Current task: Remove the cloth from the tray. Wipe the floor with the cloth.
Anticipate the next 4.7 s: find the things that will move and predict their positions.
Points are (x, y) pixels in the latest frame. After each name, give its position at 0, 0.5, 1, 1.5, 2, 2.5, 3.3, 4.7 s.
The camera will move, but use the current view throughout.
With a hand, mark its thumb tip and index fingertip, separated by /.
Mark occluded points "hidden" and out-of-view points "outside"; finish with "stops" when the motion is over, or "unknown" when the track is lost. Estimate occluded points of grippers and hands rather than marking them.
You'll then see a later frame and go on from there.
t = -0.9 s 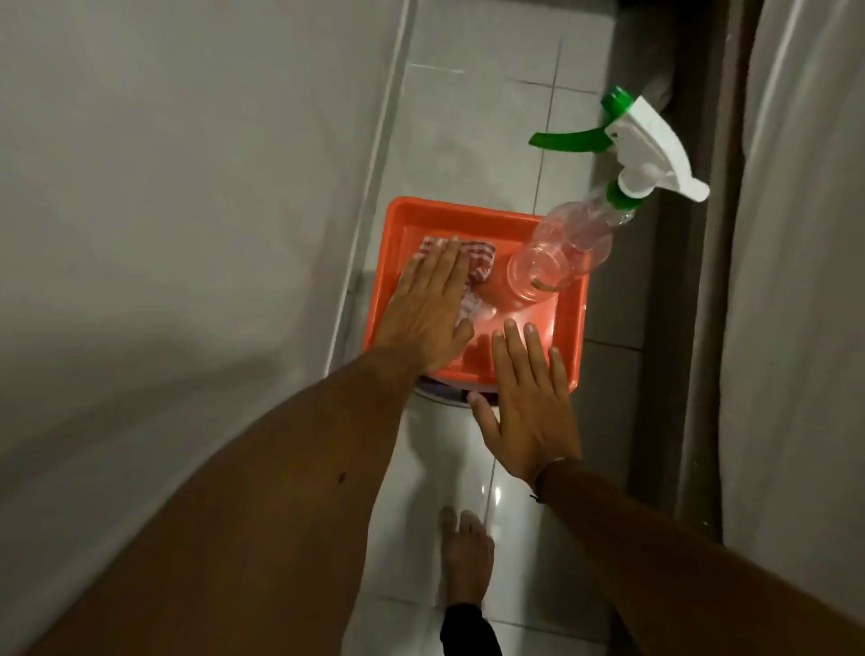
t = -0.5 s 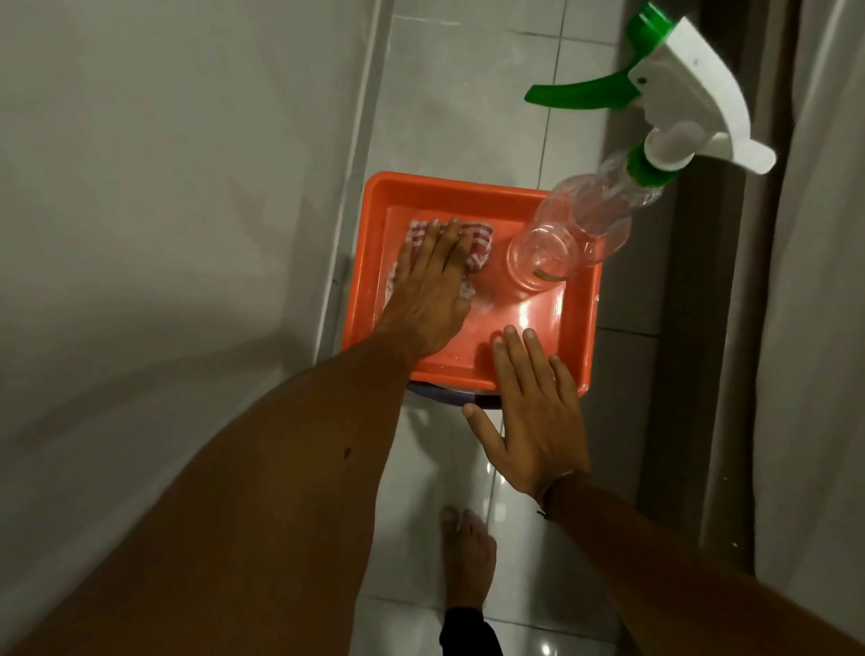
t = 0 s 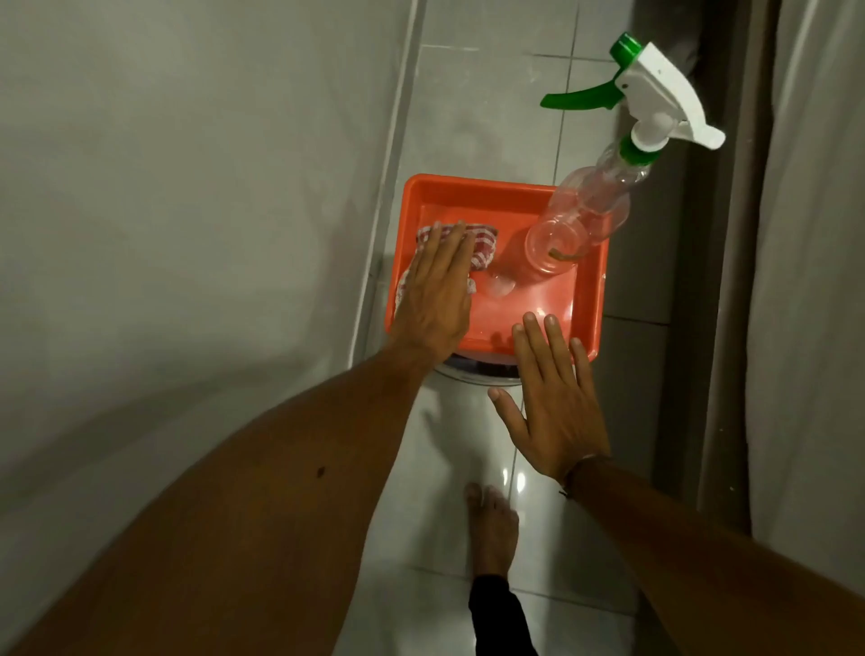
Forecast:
red and white checkered cloth: (447, 262) (380, 484) (385, 503) (386, 447) (374, 430) (368, 459) (354, 534) (352, 553)
left hand: (472, 285)/(458, 246) (407, 517)/(391, 462) (404, 518)/(393, 480) (406, 462)/(395, 432) (389, 443)/(378, 413) (379, 473)/(369, 444) (369, 550)/(356, 521) (365, 568)/(354, 538)
right hand: (497, 386)/(525, 328) (442, 562)/(480, 501) (428, 566)/(450, 524) (432, 520)/(451, 484) (433, 522)/(453, 485) (449, 530)/(475, 495) (443, 546)/(472, 509) (450, 545)/(473, 510)

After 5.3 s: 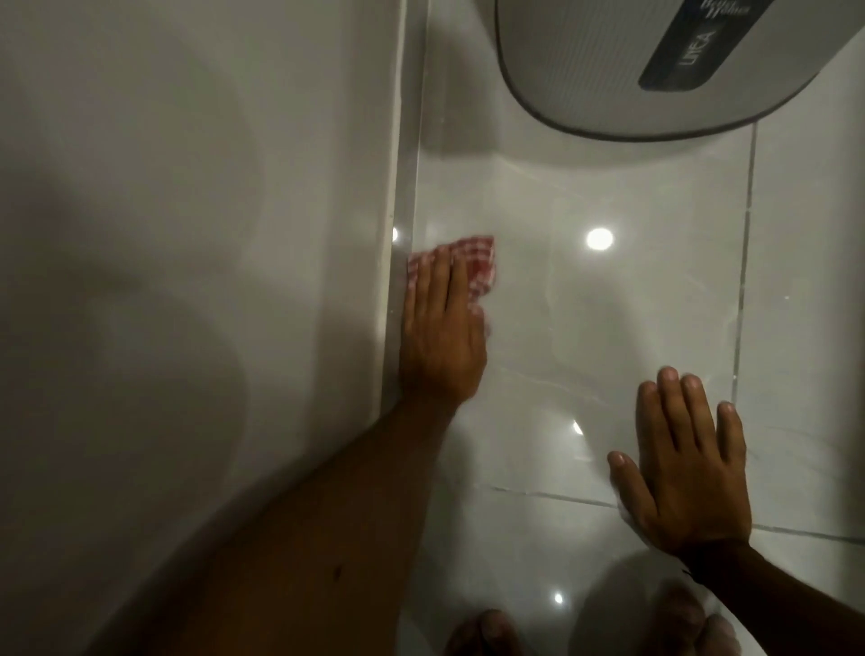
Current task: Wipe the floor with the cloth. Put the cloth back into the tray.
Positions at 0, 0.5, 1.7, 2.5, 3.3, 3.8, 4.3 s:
red and white checkered cloth: (450, 285) (444, 376) (437, 485) (448, 350) (425, 525) hidden outside
left hand: (471, 305)/(452, 264) (464, 413)/(442, 366) (466, 512)/(447, 456) (476, 385)/(446, 339) (433, 541)/(472, 453) unknown
right hand: (620, 452)/(658, 387) (620, 450)/(656, 385) (620, 452)/(657, 385) (618, 450)/(658, 383) outside unknown

